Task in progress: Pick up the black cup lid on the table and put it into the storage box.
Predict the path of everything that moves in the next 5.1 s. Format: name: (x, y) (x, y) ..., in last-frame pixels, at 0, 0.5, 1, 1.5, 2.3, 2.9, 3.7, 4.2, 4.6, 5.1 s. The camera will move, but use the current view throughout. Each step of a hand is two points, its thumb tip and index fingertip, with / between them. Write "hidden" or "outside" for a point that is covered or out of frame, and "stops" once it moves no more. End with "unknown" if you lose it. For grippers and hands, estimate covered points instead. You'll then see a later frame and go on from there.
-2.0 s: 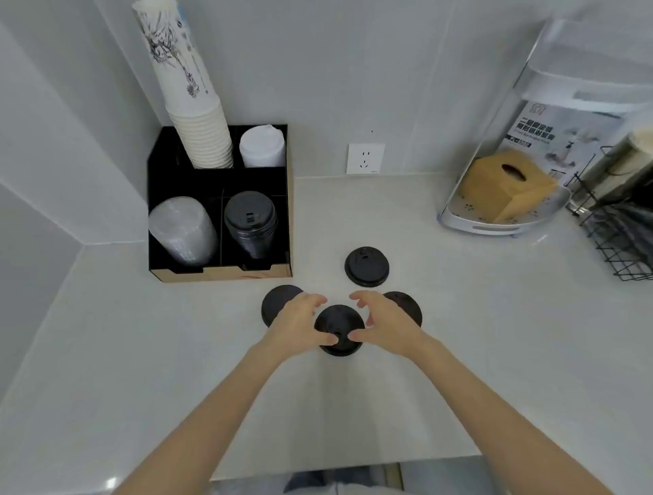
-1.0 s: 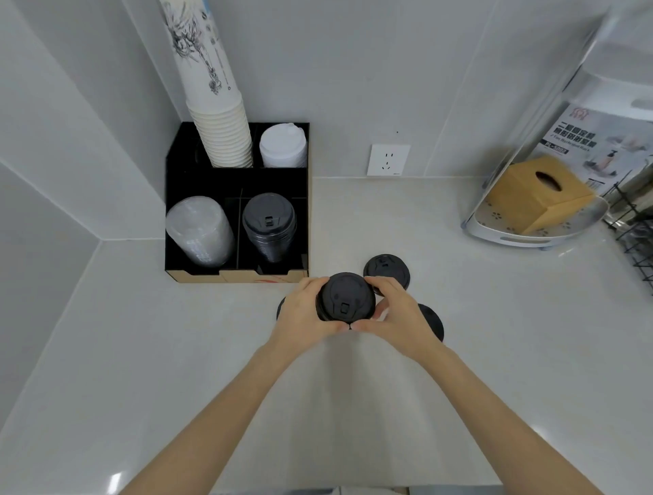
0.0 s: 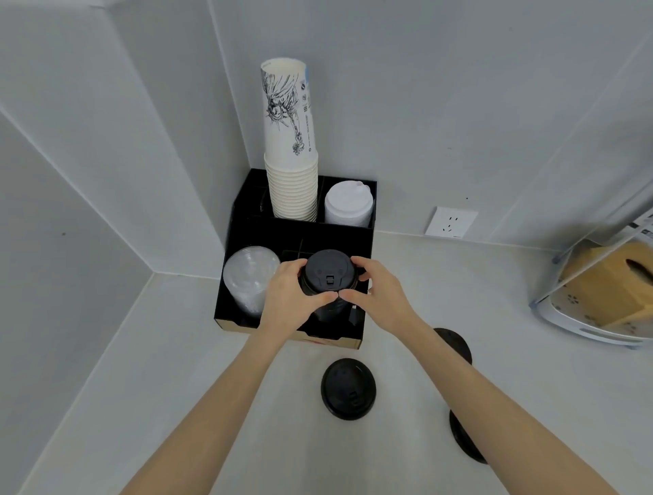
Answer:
black cup lid: (348, 388) (348, 388) (348, 388) (348, 388) (348, 394) (327, 285) (328, 273) stops
left hand: (336, 293)/(312, 260) (333, 299)/(308, 269) (331, 305)/(301, 261) (339, 381)/(328, 354) (353, 425)/(337, 370) (329, 316)/(306, 263) (331, 299)/(313, 253) (335, 301)/(307, 249) (394, 324)/(384, 292) (480, 445)/(459, 390)
right hand: (342, 290)/(349, 256) (339, 297)/(347, 260) (347, 297)/(361, 255) (368, 384)/(368, 357) (351, 424)/(359, 367) (337, 314)/(351, 266) (335, 295)/(347, 260) (343, 296)/(362, 253) (424, 307)/(423, 292) (496, 434)/(503, 389)

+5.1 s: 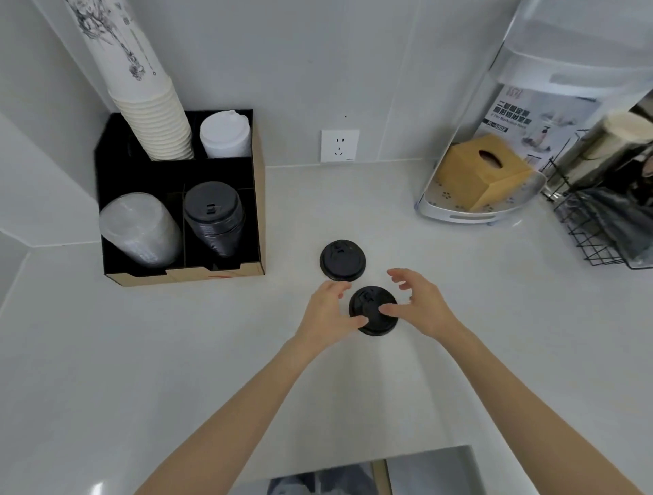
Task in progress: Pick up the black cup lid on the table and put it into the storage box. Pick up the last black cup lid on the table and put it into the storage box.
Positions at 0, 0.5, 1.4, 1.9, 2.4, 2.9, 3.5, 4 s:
black cup lid: (373, 310) (378, 313) (281, 227) (210, 190) (213, 200) stops
left hand: (368, 319)/(352, 283) (369, 337)/(358, 306) (283, 253)/(261, 212) (217, 215)/(195, 175) (218, 218)/(195, 186) (219, 221)/(195, 188) (280, 220)/(260, 185) (343, 269)/(322, 242)
right hand: (381, 308)/(387, 274) (380, 343)/(385, 296) (287, 256)/(297, 207) (223, 213)/(231, 174) (224, 218)/(232, 186) (225, 223)/(237, 189) (296, 202)/(309, 172) (351, 266)/(363, 224)

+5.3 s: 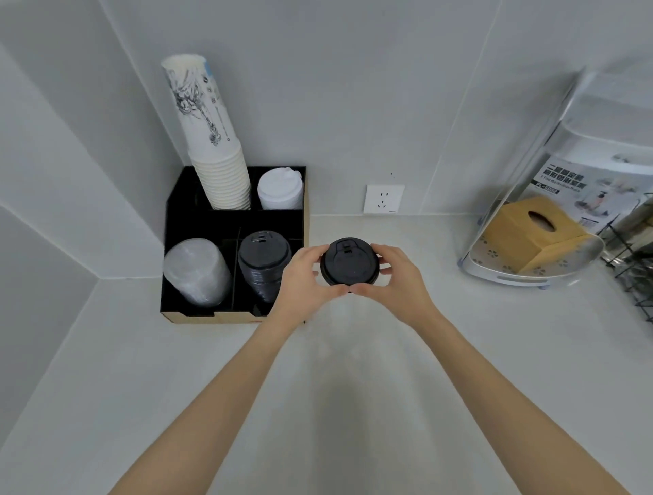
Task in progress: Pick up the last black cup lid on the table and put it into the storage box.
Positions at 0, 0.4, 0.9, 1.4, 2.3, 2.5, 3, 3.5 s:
black cup lid: (350, 262) (270, 228) (233, 224) (244, 238) (245, 243) stops
left hand: (350, 288)/(337, 245) (273, 256)/(255, 209) (245, 247)/(227, 213) (252, 257)/(233, 228) (253, 264)/(233, 233) (253, 264)/(232, 234) (248, 267)/(233, 237) (249, 266)/(227, 235)
right hand: (349, 289)/(362, 247) (285, 253)/(292, 208) (247, 243)/(262, 210) (257, 256)/(269, 224) (255, 266)/(272, 227) (260, 263)/(268, 228) (262, 265)/(267, 234) (262, 261)/(276, 230)

